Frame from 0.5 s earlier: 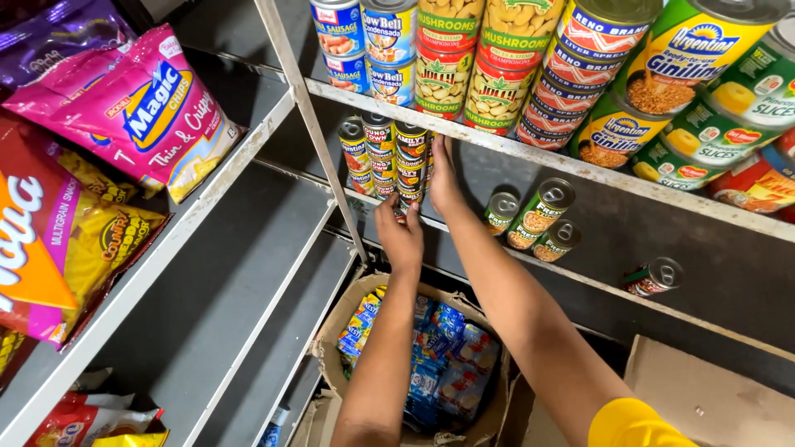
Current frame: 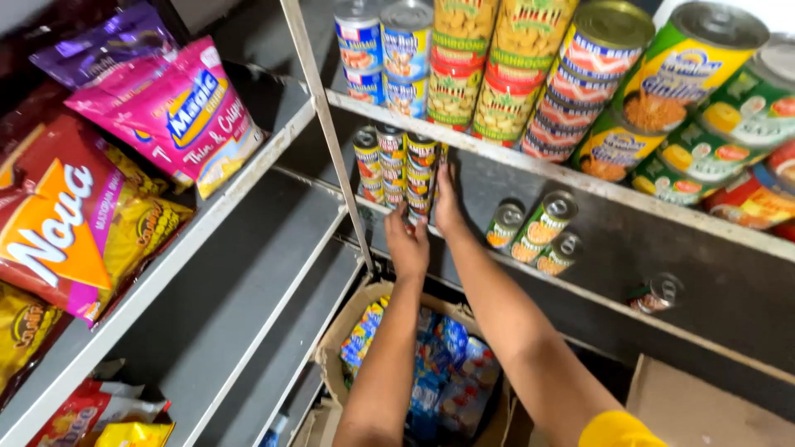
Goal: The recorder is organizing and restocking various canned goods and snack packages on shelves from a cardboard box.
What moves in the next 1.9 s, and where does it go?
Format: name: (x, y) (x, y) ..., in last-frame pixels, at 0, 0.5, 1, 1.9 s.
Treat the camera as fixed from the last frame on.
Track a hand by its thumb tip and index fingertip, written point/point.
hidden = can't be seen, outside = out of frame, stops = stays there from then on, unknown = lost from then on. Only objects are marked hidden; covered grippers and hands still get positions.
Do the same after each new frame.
stack of black and yellow chili cans: (421, 176) (419, 155) (412, 150) (441, 168)
left hand: (421, 219)/(403, 203) (425, 204)/(401, 182) (416, 211)/(398, 191) (607, 352)/(601, 334)
right hand: (445, 166)/(434, 154) (435, 156)/(444, 134) (399, 189)/(444, 145) (647, 374)/(656, 363)

